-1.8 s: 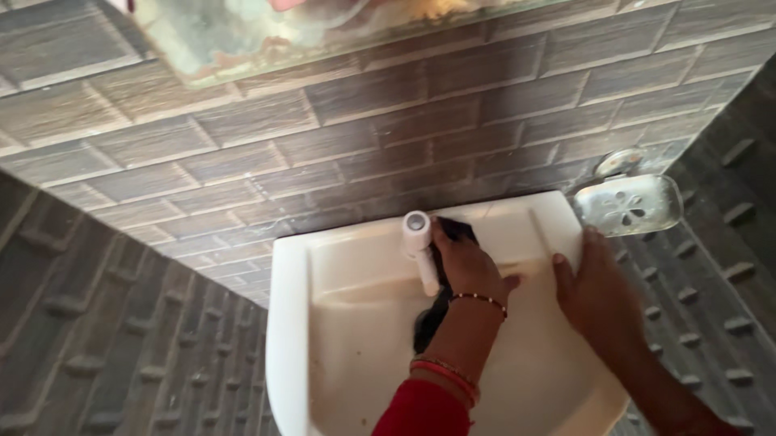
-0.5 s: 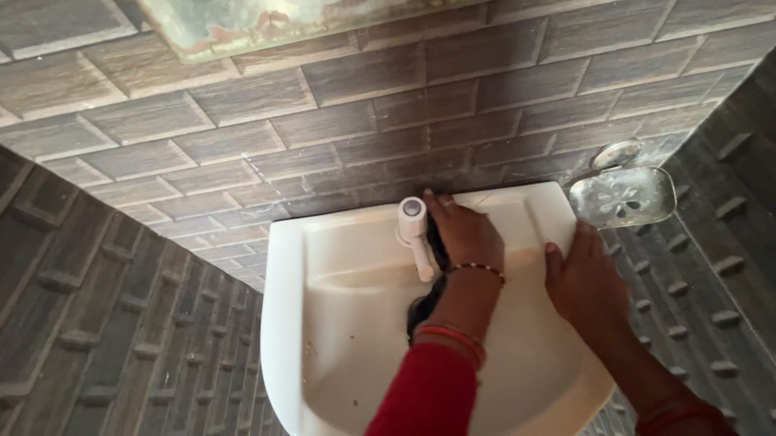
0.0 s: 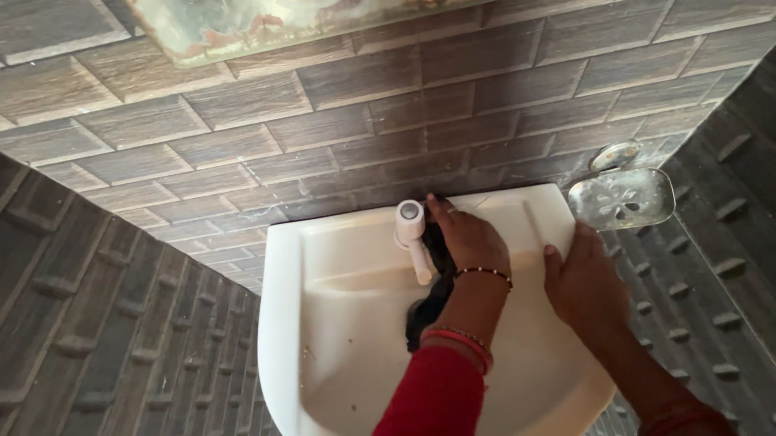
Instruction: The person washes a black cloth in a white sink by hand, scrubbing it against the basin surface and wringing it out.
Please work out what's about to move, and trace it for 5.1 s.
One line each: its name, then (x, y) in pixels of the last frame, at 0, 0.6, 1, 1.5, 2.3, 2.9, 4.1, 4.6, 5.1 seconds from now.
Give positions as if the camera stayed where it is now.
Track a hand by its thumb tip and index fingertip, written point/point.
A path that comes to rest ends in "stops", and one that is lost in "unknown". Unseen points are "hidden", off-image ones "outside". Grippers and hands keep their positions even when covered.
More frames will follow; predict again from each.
left hand: (485, 231)/(463, 219) (484, 221)/(464, 219) (479, 243)/(461, 236) (499, 246)/(470, 227) (513, 223)/(456, 200) (504, 215)/(448, 201) (509, 237)/(447, 221) (500, 226)/(450, 212) (501, 214)/(451, 210)

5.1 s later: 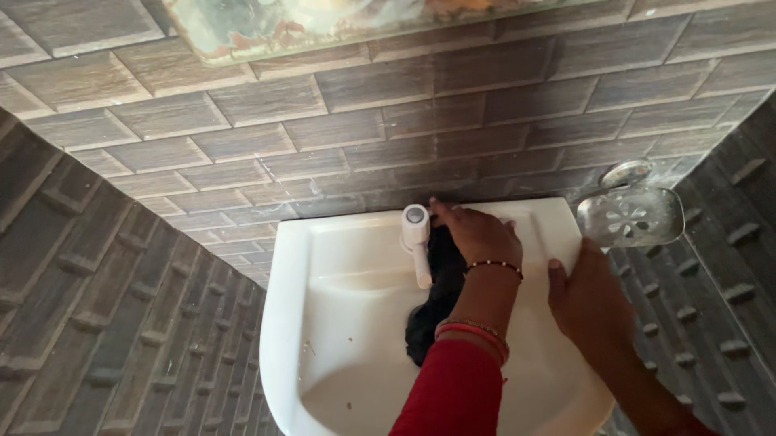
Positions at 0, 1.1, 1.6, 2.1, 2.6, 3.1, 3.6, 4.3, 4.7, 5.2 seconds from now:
black cloth: (440, 288) (444, 300) (455, 306) (447, 307) (474, 318) (484, 302) (505, 330) (489, 341) (475, 332) (462, 386)
left hand: (513, 225)/(463, 218) (511, 247)/(468, 229) (549, 250)/(506, 231) (527, 261)/(508, 219) (567, 303)/(572, 264) (601, 267)/(594, 229) (647, 392)/(641, 338) (561, 359)/(565, 359) (535, 340)/(520, 325) (462, 404)/(419, 334)
right hand: (555, 265)/(589, 242) (559, 265)/(592, 242) (560, 266)/(593, 242) (560, 263)/(593, 240) (603, 259)/(610, 238) (650, 269)/(633, 240) (665, 308)/(613, 290) (545, 302)/(574, 258) (524, 285)/(538, 232) (478, 376)/(482, 328)

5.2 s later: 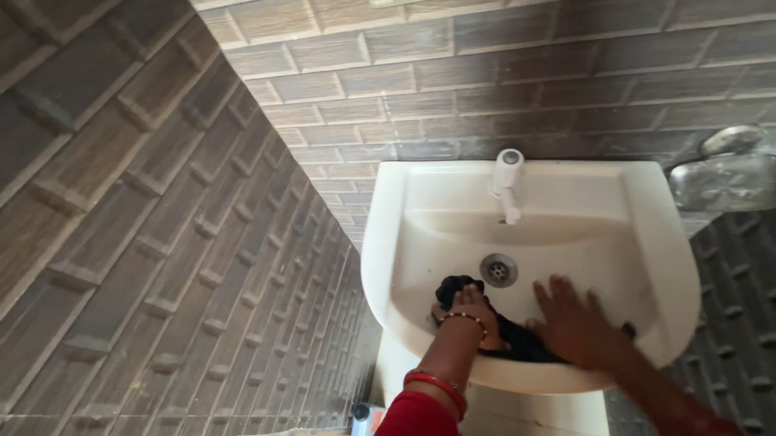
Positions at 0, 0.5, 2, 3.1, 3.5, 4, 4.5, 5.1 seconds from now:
black cloth: (512, 335) (521, 309) (555, 273) (543, 290) (546, 303) (557, 322) (546, 292) (560, 314)
left hand: (511, 349)/(474, 287) (601, 337)/(555, 308) (622, 270)/(603, 255) (633, 271)/(598, 246) (642, 304)/(616, 275) (672, 340)/(613, 294) (635, 280)/(608, 250) (671, 333)/(618, 286)
right hand: (531, 323)/(539, 283) (607, 303)/(599, 252) (618, 176)/(654, 165) (594, 217)/(634, 178) (603, 247)/(634, 198) (620, 292)/(665, 242) (597, 234)/(620, 175) (618, 278)/(641, 221)

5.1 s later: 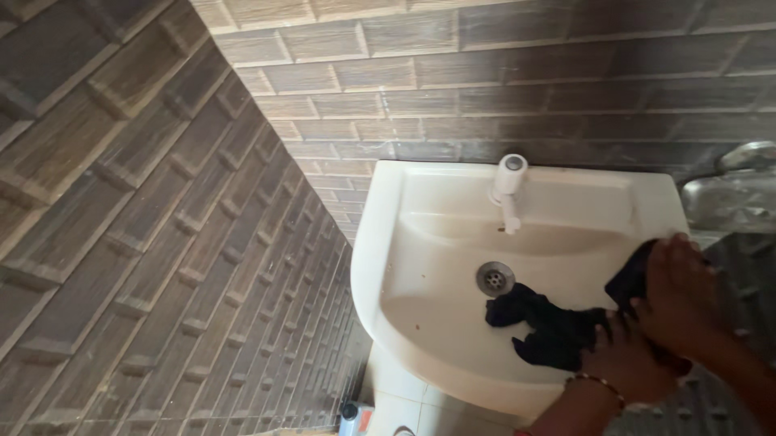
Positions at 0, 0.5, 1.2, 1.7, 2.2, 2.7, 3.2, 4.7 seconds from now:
black cloth: (570, 329) (581, 313) (577, 318) (578, 317) (577, 301) (580, 322) (579, 309) (462, 327)
left hand: (690, 362)/(634, 305) (712, 295)/(637, 243) (709, 355)/(644, 294) (723, 326)/(645, 276) (709, 277)/(625, 240) (710, 366)/(643, 315) (715, 282)/(625, 250) (488, 359)/(451, 320)
right hand: (635, 296)/(665, 238) (622, 232)/(643, 186) (630, 294)/(653, 248) (620, 280)/(639, 231) (614, 223)/(652, 181) (630, 318)/(636, 277) (610, 241)/(653, 191) (511, 353)/(517, 319)

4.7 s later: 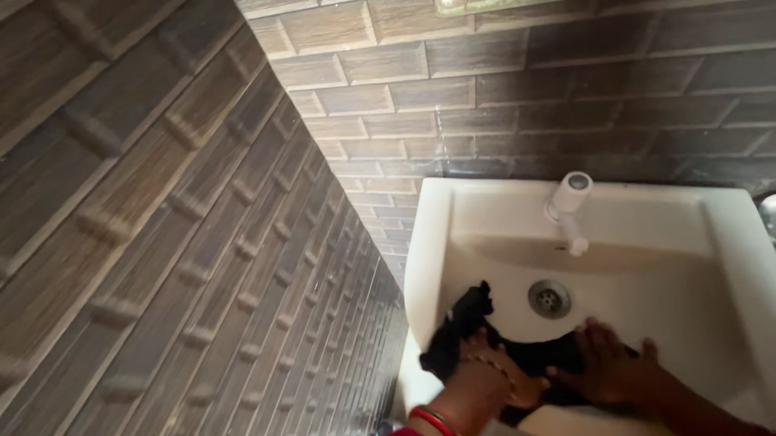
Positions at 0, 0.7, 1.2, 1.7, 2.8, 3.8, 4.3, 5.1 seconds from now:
black cloth: (515, 356) (534, 319) (557, 360) (493, 336) (509, 356) (509, 344) (515, 340) (554, 361)
left hand: (551, 392)/(503, 348) (579, 364)/(553, 308) (538, 319)/(531, 290) (443, 250)/(412, 221) (448, 251)/(419, 224) (452, 251)/(416, 228) (453, 247)/(411, 232) (459, 253)/(417, 235)
right hand: (571, 385)/(573, 349) (576, 342)/(597, 299) (578, 378)/(570, 361) (455, 301)/(482, 264) (475, 326)/(473, 318) (465, 310)/(469, 312) (444, 357)/(450, 350) (500, 404)/(507, 397)

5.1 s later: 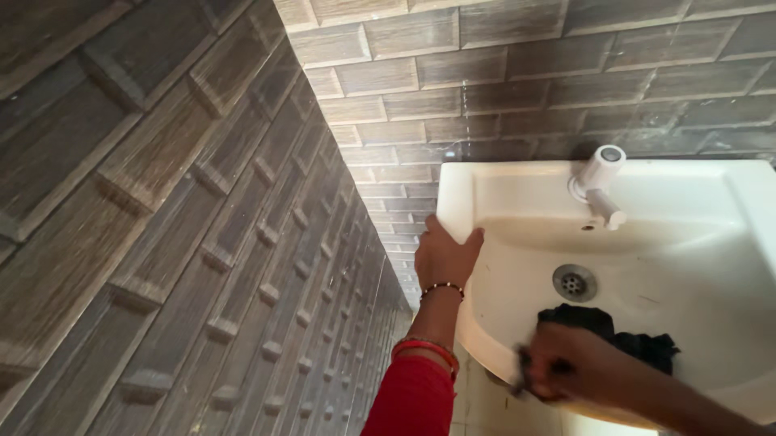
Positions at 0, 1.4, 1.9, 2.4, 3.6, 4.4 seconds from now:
black cloth: (594, 333) (516, 276) (515, 300) (519, 260) (530, 262) (512, 260)
left hand: (484, 231)/(436, 217) (454, 254)/(435, 234) (457, 262)/(433, 229) (473, 194)/(450, 163) (448, 208)/(436, 209) (449, 227)/(441, 199)
right hand: (541, 383)/(547, 375) (430, 218)/(426, 191) (458, 227)/(446, 203) (450, 170)/(459, 139) (503, 173)/(552, 151) (461, 261)/(461, 220)

